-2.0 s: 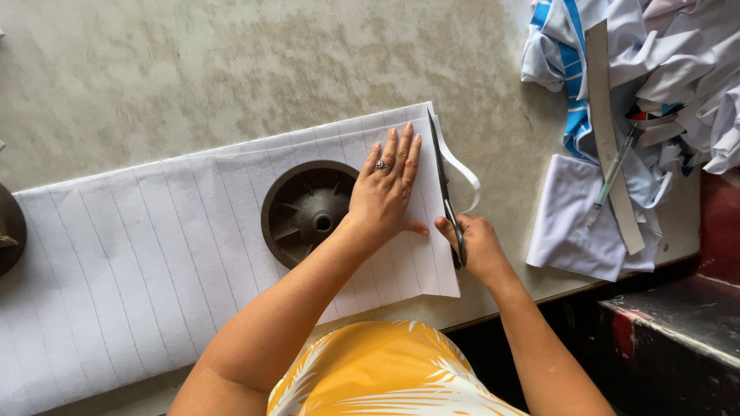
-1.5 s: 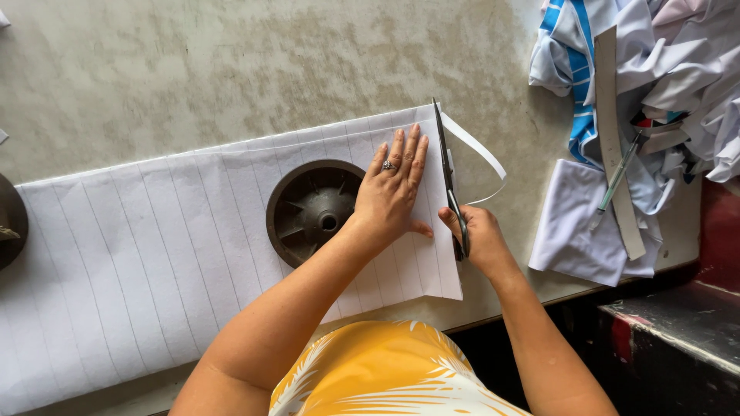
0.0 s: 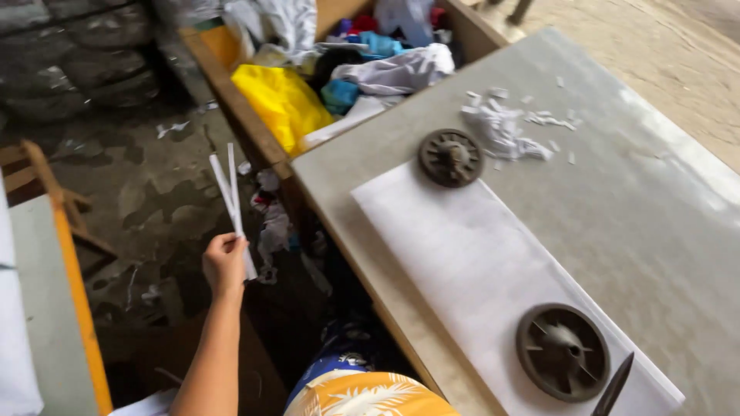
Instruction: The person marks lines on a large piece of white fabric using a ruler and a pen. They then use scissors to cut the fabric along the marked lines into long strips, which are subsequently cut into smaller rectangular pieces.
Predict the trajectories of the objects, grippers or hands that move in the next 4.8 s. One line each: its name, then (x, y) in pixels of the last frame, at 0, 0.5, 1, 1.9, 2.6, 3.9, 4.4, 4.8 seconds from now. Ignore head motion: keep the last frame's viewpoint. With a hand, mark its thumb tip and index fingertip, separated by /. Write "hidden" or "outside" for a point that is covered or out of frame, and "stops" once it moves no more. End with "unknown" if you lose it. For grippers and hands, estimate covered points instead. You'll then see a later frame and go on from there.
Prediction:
large black scissors: hidden hidden (461, 324) (475, 137) (493, 268) (334, 221) stops
round metal weight with rope knot: (450, 158) (450, 158) (450, 158) (457, 159) (469, 265) (473, 204) stops
thin white fabric trimming: (235, 214) (556, 106) (556, 106) (556, 106) (556, 106) hidden hidden hidden
left hand: (248, 231)/(242, 229) (453, 84)/(451, 82) (423, 217)/(440, 203) (404, 200)/(426, 178) (401, 201)/(423, 178) (389, 166)/(405, 163) (373, 186)/(401, 169) (373, 189)/(399, 172)

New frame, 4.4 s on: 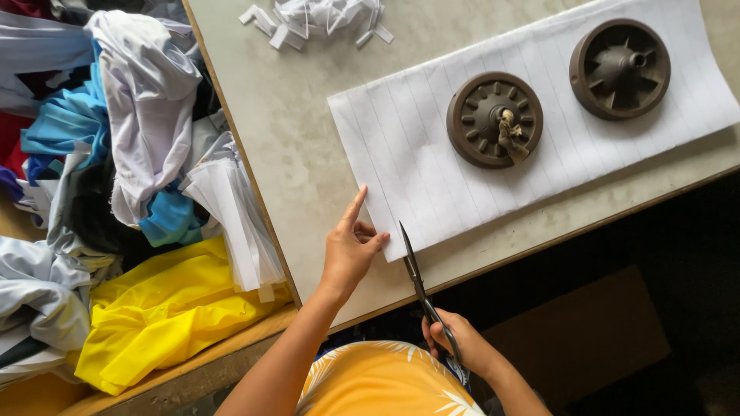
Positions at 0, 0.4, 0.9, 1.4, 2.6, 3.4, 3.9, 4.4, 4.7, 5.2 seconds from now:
large black scissors: (424, 300) (424, 298) (424, 299) (425, 300) (422, 292) (420, 287) (421, 284) (420, 278) (418, 275) (415, 261)
left hand: (387, 237)/(362, 188) (388, 237)/(368, 192) (388, 238)/(370, 197) (386, 240)/(378, 212) (387, 237)/(379, 212) (373, 205)/(369, 183) stops
right hand: (437, 326)/(428, 338) (429, 317)/(431, 337) (425, 318)/(433, 338) (425, 324)/(433, 340) (418, 317)/(429, 335) (415, 311)/(432, 332) (416, 307)/(434, 329) (414, 299)/(431, 321) (410, 296)/(430, 318) (406, 279)/(427, 302)

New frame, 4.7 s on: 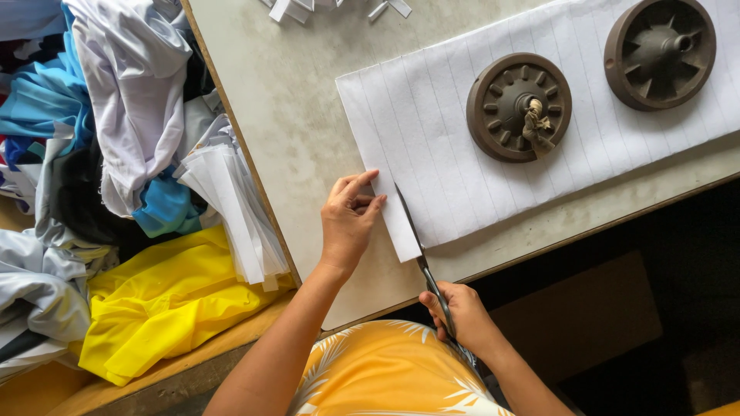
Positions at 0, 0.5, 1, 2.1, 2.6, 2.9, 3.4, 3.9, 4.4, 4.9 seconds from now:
large black scissors: (425, 269) (423, 255) (425, 255) (414, 219) (415, 222) (411, 210) (407, 192) (408, 186) (400, 166) (397, 165)
left hand: (382, 198)/(378, 173) (385, 197)/(379, 170) (374, 172)/(370, 147) (375, 175)/(369, 147) (363, 143)/(357, 114) (362, 144)/(357, 116) (366, 147)/(360, 119) (359, 120)/(359, 99) stops
right hand: (418, 292)/(437, 313) (414, 275)/(435, 296) (414, 274)/(437, 295) (405, 245)/(422, 272) (406, 244)/(424, 274) (403, 234)/(417, 260) (398, 221)/(415, 246) (396, 219)/(414, 245) (392, 196)/(411, 224) (387, 198)/(402, 221)

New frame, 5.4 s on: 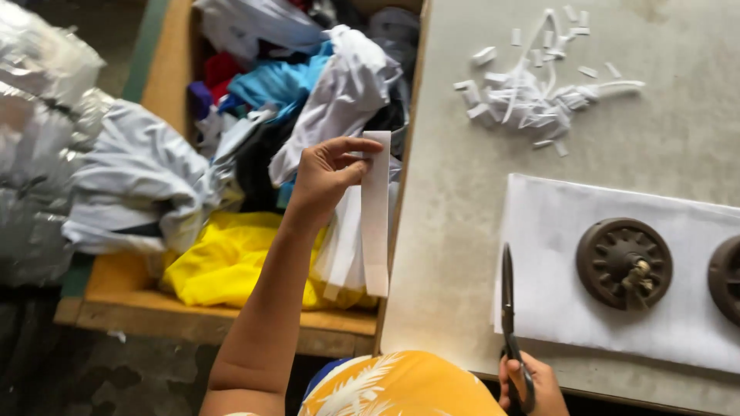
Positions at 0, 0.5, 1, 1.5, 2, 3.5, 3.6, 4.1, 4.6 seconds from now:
large black scissors: (509, 327) (516, 327) (560, 222) (576, 212) (568, 186) outside outside (575, 315) (551, 312)
long white fabric strip: (375, 214) (352, 336) (439, 307) (473, 174) (481, 156) (565, 226) (573, 218) (629, 154) (640, 186)
left hand: (372, 167)/(381, 150) (417, 276)/(406, 260) (500, 276)/(501, 281) (537, 142)/(527, 156) (543, 135)/(539, 144) (451, 277)/(480, 283) (456, 275)/(487, 275) (495, 263)/(549, 243) (505, 291)/(556, 275)
right hand: (506, 355)/(503, 377) (520, 395)/(517, 380) (512, 268)/(520, 260) (596, 253)/(579, 261) (592, 222)/(581, 239) (699, 169)/(710, 162) (712, 170)/(712, 170) (600, 398)/(584, 367) (588, 401)/(601, 375)

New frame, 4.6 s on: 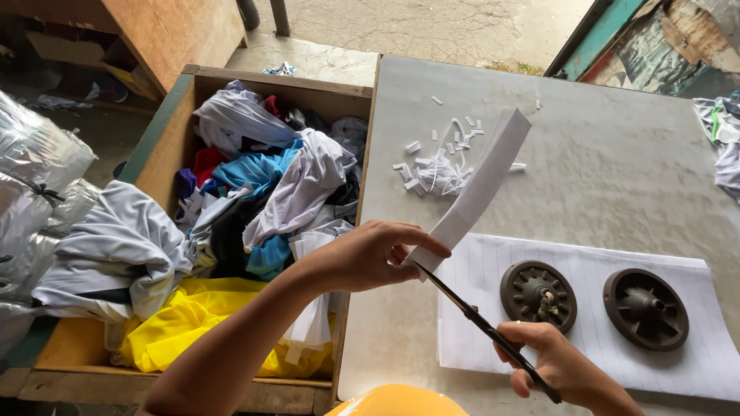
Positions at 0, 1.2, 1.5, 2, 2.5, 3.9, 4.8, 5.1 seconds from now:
large black scissors: (476, 318) (472, 369) (472, 381) (503, 404) outside (453, 404) stops
long white fabric strip: (479, 192) (317, 285) (311, 269) stops
small white fabric snippet: (419, 275) (325, 334) (313, 342) (418, 144) hidden hidden hidden hidden
left hand: (420, 274)/(449, 256) (306, 334)/(310, 310) (313, 337)/(319, 330) (424, 170)/(418, 151) (417, 329)/(412, 316) (442, 355)/(446, 348) stops
right hand: (514, 390)/(519, 364) (479, 411)/outside outside outside outside outside outside outside

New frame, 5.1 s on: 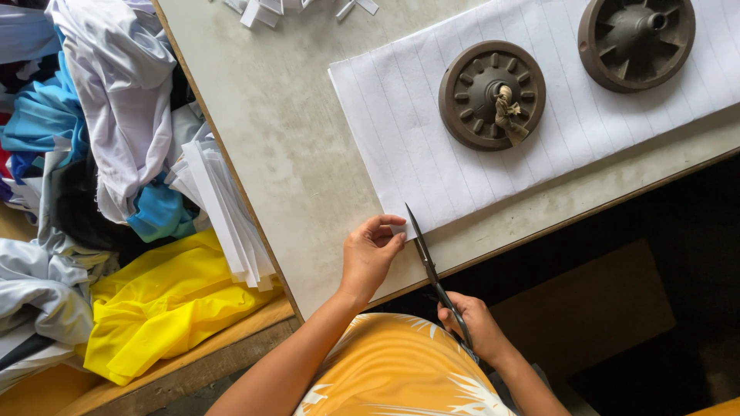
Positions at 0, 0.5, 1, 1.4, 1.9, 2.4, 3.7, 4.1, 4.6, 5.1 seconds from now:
large black scissors: (431, 273) (431, 270) (429, 264) (425, 255) (423, 251) (419, 243) (407, 207) (404, 196) (400, 185) (397, 174)
left hand: (404, 235)/(405, 225) (393, 217)/(391, 209) (392, 217)/(391, 209) (392, 218)/(391, 208) (390, 217)/(389, 207) (383, 192)/(379, 181) (363, 149)/(358, 129) (360, 145)/(358, 126) (361, 137)/(357, 117) (349, 114)/(347, 92)
right hand: (439, 310)/(446, 321) (437, 309)/(446, 322) (432, 302)/(442, 316) (428, 291)/(437, 306) (423, 284)/(438, 302) (416, 270)/(434, 290) (401, 233)/(421, 256) (398, 223)/(421, 244) (393, 211)/(425, 229) (389, 200)/(424, 218)

